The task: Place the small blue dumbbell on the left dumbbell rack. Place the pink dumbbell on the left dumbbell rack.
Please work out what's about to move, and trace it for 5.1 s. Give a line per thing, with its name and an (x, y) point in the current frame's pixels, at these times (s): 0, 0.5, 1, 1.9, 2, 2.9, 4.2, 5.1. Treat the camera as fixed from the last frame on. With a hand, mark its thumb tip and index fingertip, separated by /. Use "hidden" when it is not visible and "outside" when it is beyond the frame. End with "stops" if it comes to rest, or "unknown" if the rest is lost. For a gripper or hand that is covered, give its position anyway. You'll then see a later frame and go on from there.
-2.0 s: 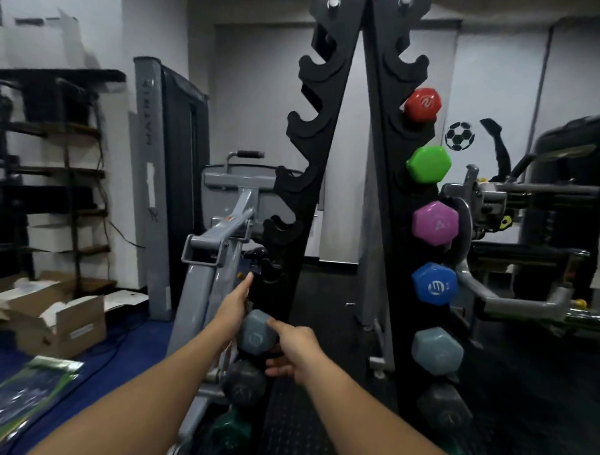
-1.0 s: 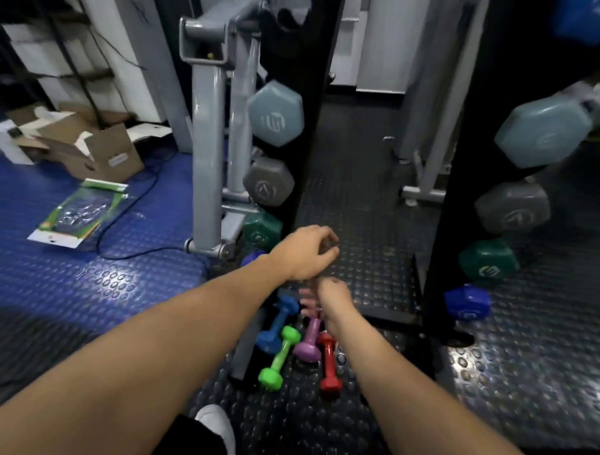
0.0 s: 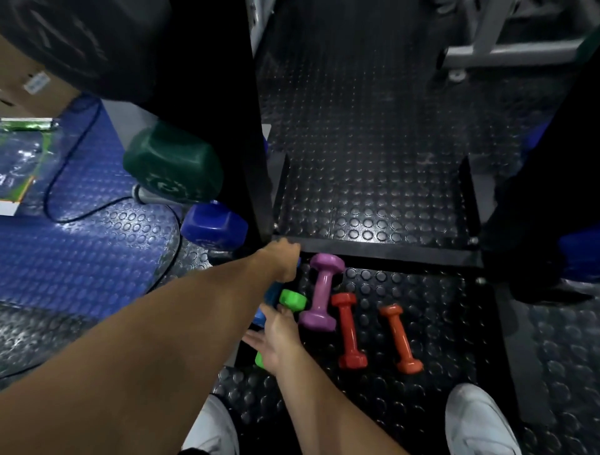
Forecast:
small blue dumbbell: (272, 296) (279, 293) (324, 231) hidden hidden hidden hidden hidden
left hand: (290, 270)/(294, 252) (287, 260)/(299, 242) (324, 184)/(336, 152) unknown
right hand: (258, 301)/(268, 303) (260, 307)/(263, 303) (310, 271)/(320, 256) unknown

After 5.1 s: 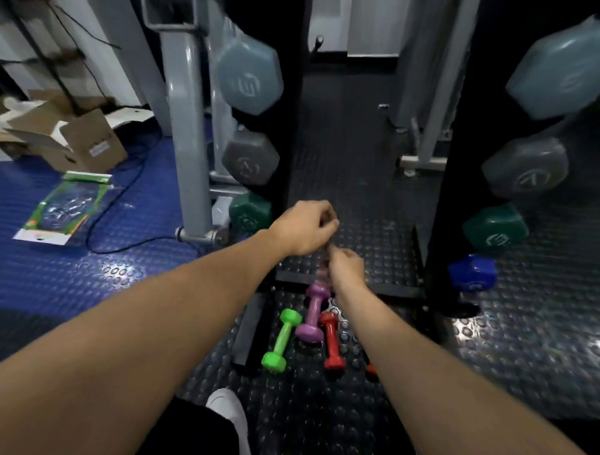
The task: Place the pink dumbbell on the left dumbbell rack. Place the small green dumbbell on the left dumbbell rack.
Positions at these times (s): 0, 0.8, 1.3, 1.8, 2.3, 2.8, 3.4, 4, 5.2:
pink dumbbell: (313, 312) (326, 294) (329, 293) (354, 238) hidden hidden hidden hidden hidden
left hand: (338, 222)/(335, 223) (328, 303)/(321, 289) (330, 300)/(324, 285) (349, 249)/(338, 237) (410, 110)/(397, 82) outside outside outside (244, 162)/(233, 187)
right hand: (327, 247)/(323, 254) (308, 321)/(311, 325) (311, 327)/(314, 323) (326, 289)/(332, 280) (372, 177)/(373, 159) outside outside outside (280, 155)/(286, 162)

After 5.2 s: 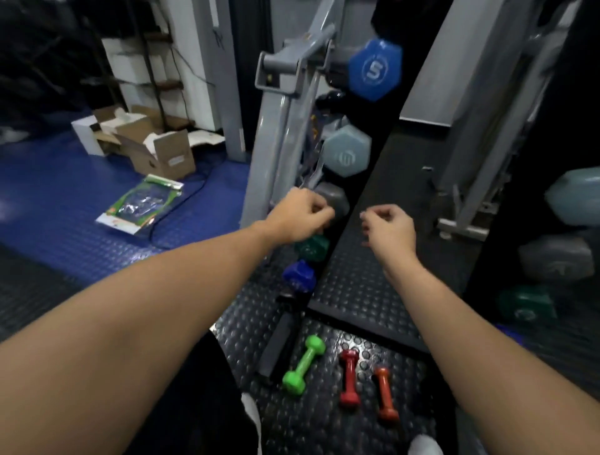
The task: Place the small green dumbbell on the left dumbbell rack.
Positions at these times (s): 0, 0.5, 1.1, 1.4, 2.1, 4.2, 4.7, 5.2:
small green dumbbell: (304, 364) (304, 364) (305, 365) (304, 364) (376, 301) outside outside outside
left hand: (329, 209)/(318, 226) (337, 319)/(336, 318) (330, 355)/(324, 347) (329, 352)/(323, 346) (403, 280)/(397, 271) unknown
right hand: (358, 210)/(359, 214) (314, 357)/(314, 357) (290, 375)/(294, 380) (289, 372)/(294, 378) (357, 314)/(364, 313) outside outside outside

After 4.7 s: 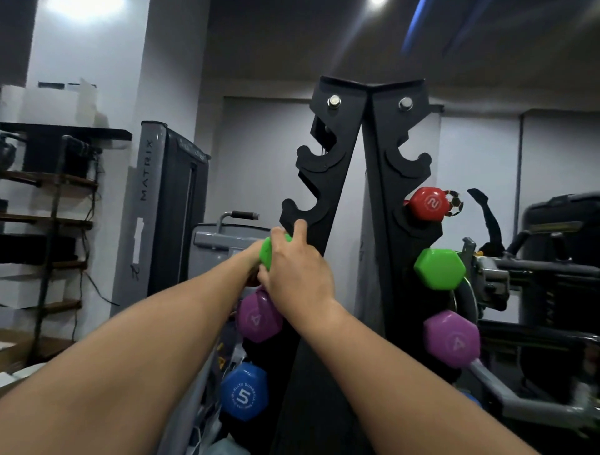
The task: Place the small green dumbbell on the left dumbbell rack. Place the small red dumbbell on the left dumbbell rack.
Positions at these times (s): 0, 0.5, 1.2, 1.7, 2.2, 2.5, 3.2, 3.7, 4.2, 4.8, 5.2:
small red dumbbell: outside outside outside outside outside outside outside (328, 386) (270, 203) (293, 190) (296, 190)
right hand: (271, 260)/(280, 232) (266, 268)/(277, 230) outside outside outside outside outside (324, 426)/(339, 415) (263, 245)/(286, 232) (288, 194)/(302, 182) (283, 194)/(305, 173)

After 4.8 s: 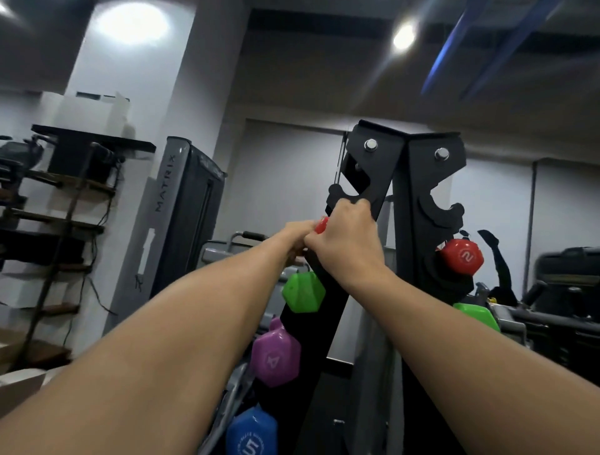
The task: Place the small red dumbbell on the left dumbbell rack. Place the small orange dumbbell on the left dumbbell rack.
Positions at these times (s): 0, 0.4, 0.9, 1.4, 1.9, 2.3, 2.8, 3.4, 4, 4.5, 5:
small red dumbbell: (322, 226) (325, 227) (324, 232) (331, 237) stops
small orange dumbbell: outside outside outside outside outside outside outside outside outside outside (338, 327)
left hand: (318, 230)/(310, 235) (332, 249)/(324, 251) (323, 245)/(319, 244) (302, 228)/(305, 236) (333, 395)/(327, 402) outside outside outside outside outside (347, 291)/(341, 272)
right hand: (317, 231)/(333, 221) (314, 231)/(336, 212) (313, 237)/(335, 216) (325, 255)/(351, 233) (326, 432)/(347, 422) outside outside outside outside outside (365, 310)/(361, 326)

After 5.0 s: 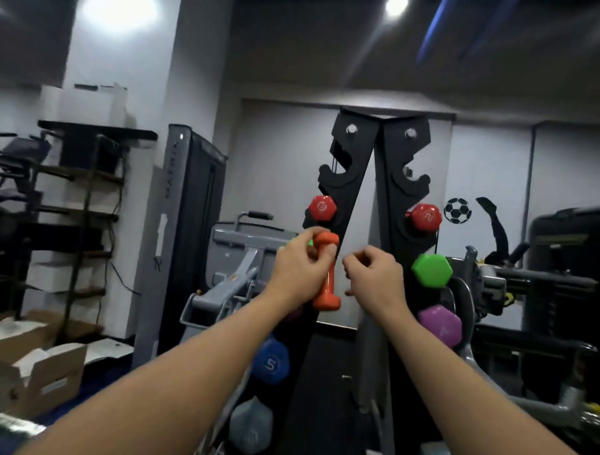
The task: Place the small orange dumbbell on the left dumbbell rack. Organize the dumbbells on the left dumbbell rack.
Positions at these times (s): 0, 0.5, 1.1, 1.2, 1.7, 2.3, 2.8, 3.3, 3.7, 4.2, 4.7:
small orange dumbbell: (327, 272) (310, 155) (324, 155) (332, 158) (338, 162) (334, 163) (334, 162) (335, 165) stops
left hand: (333, 246)/(329, 233) (309, 131)/(299, 125) (331, 168)/(327, 170) (333, 166)/(328, 169) (337, 184)/(333, 188) (332, 181)/(332, 183) (334, 178)/(327, 179) (327, 166)/(329, 179) (328, 141)/(322, 157) (319, 154)/(326, 174) (322, 132)/(325, 156)
right hand: (346, 258)/(344, 269) (349, 170)/(368, 141) (350, 169)/(367, 138) (349, 169)/(368, 139) (350, 171)/(368, 140) (349, 171)/(368, 141) (349, 170)/(368, 140) (349, 172)/(367, 143) (361, 184)/(366, 150) (354, 196)/(360, 195) (368, 161)/(370, 165)

